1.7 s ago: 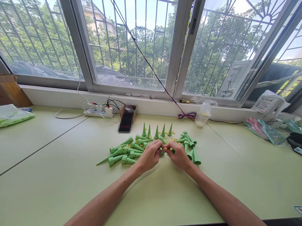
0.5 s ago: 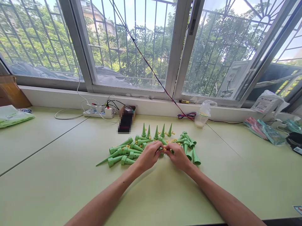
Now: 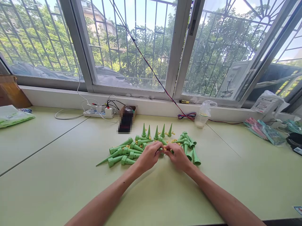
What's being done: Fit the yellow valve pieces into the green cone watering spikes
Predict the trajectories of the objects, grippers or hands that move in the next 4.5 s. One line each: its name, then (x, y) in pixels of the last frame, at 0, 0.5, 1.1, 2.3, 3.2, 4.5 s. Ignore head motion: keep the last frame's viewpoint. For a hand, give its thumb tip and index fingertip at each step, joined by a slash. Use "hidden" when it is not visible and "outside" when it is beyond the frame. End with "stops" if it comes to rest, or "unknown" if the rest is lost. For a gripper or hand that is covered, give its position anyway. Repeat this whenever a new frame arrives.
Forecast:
right hand: (165, 150)/(163, 152) (164, 151)/(164, 153) (164, 151)/(163, 152) (164, 149)/(163, 149) (163, 150)/(163, 151) (165, 148)/(166, 139)

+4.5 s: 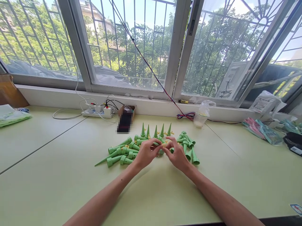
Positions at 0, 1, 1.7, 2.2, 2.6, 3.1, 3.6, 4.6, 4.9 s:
green cone watering spike: (159, 149) (161, 149) (171, 149) (181, 145) (178, 128) (174, 133) stops
yellow valve piece: (163, 145) (164, 145) hidden hidden (181, 130) (177, 135) (176, 135) hidden hidden
left hand: (162, 146)/(162, 146) (163, 150)/(162, 149) (167, 159)/(165, 164) (167, 161)/(165, 166) (168, 162)/(165, 167) (168, 162)/(165, 168) (168, 162)/(165, 168) (154, 141)/(158, 139) (155, 140)/(156, 138)
right hand: (164, 148)/(165, 139) (166, 147)/(164, 148) (172, 145)/(168, 144) (179, 137)/(177, 136) (180, 121)/(180, 124) (176, 126)/(177, 130) (176, 127)/(176, 130) (160, 155)/(157, 151) (160, 154)/(158, 152)

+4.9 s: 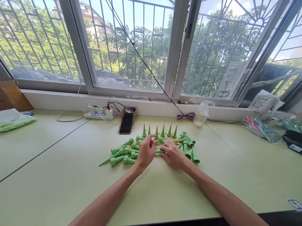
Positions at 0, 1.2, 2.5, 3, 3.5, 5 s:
left hand: (157, 140)/(157, 138) (161, 140)/(156, 146) (163, 142)/(158, 149) (163, 142)/(158, 149) (161, 140)/(157, 146) (161, 141)/(157, 146)
right hand: (162, 154)/(159, 152) (170, 141)/(167, 141) (169, 149)/(167, 151) (167, 148)/(166, 150) (167, 144)/(165, 146) (165, 146)/(163, 147)

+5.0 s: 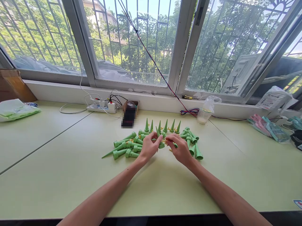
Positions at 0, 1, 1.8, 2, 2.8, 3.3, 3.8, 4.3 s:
left hand: (164, 136)/(160, 140) (165, 138)/(161, 142) (165, 135)/(158, 141) (164, 135)/(158, 141) (165, 139)/(161, 143) (166, 141)/(163, 144) (167, 142)/(165, 140) (167, 142)/(166, 143)
right hand: (168, 141)/(165, 141) (168, 140)/(166, 143) (168, 140)/(166, 144) (168, 141)/(166, 144) (166, 143)/(167, 148) (166, 143)/(167, 148) (168, 139)/(168, 144) (169, 139)/(169, 142)

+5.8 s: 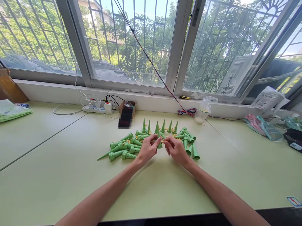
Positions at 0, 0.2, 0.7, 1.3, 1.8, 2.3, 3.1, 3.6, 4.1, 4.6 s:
right hand: (164, 141)/(164, 145) (164, 141)/(165, 147) (165, 140)/(168, 150) (162, 143)/(162, 141) (163, 144)/(162, 144) (163, 144)/(163, 148) (165, 141)/(168, 150) (162, 143)/(163, 144) (163, 144)/(164, 148) (164, 142)/(166, 151)

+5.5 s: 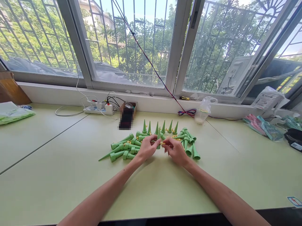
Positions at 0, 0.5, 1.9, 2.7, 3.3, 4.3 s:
left hand: (162, 140)/(158, 144) (162, 140)/(157, 145) (166, 143)/(163, 143) (164, 140)/(164, 138) (164, 142)/(163, 141) (160, 136)/(161, 138)
right hand: (163, 145)/(164, 146) (163, 144)/(164, 147) (168, 139)/(170, 148) (165, 140)/(165, 144) (166, 141)/(170, 150) (165, 141)/(163, 142)

